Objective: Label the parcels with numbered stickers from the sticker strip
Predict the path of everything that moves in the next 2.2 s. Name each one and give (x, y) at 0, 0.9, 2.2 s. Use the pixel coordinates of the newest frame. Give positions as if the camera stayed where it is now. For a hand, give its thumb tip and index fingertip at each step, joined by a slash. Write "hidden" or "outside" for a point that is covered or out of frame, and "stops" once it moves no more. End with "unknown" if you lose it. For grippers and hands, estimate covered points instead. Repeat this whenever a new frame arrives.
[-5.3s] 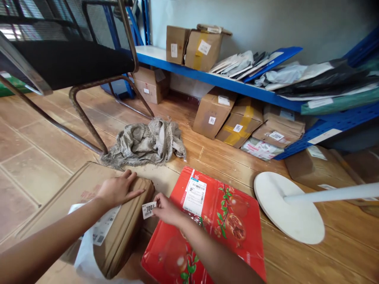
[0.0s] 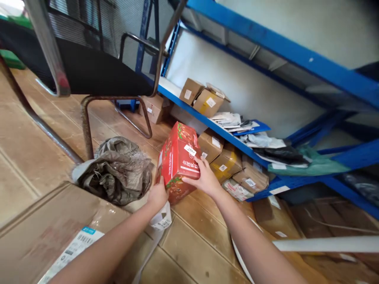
red pomegranate-print box: (179, 160) (180, 163) (175, 174)
white sticker strip: (159, 221) (176, 203) hidden
left hand: (165, 189)/(162, 177) (179, 169)/(170, 172) (159, 205)/(158, 190)
right hand: (183, 176)/(193, 156) (183, 127)/(186, 127) (185, 195)/(189, 181)

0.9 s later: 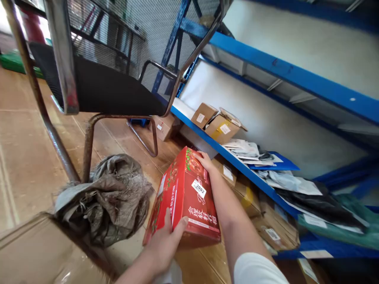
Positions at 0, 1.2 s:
red pomegranate-print box: (184, 197) (180, 217)
left hand: (183, 217)/(170, 212) (148, 259)/(152, 231)
right hand: (193, 154)/(195, 153) (186, 269)/(194, 245)

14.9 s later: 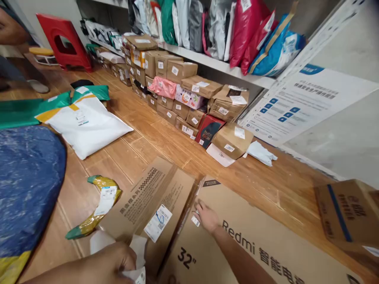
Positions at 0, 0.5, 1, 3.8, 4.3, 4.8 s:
white sticker strip: (127, 256) (110, 279) outside hidden (108, 251) (77, 266)
number sticker 3016: (140, 277) (123, 270) outside (150, 246) (151, 249) hidden
number sticker 3017: hidden outside outside hidden (118, 253) (94, 259)
flat cardboard box with checkered print: (151, 209) (151, 209) (151, 209) (142, 201) (144, 198) (136, 201)
left hand: outside (119, 274)/outside outside unknown
right hand: (196, 210)/(195, 205) (111, 282)/(119, 268) outside (150, 244)/(160, 233) (159, 247)/(158, 229) (128, 251)/(133, 236)

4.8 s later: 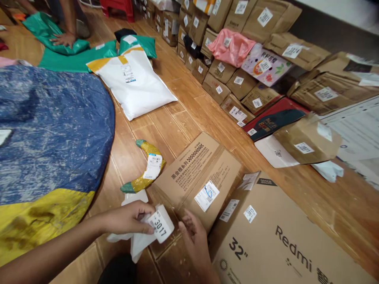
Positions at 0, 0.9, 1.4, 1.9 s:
white sticker strip: (145, 227) (147, 226) (135, 226) (122, 211)
number sticker 3017: (160, 226) (162, 207) (161, 205) (162, 178)
left hand: (155, 231)/(155, 228) (164, 203)/(157, 208) (149, 211)/(132, 219) (140, 193)/(142, 179)
right hand: (182, 225)/(183, 210) (166, 205)/(167, 204) (166, 200)/(168, 204) (164, 176)/(166, 177)

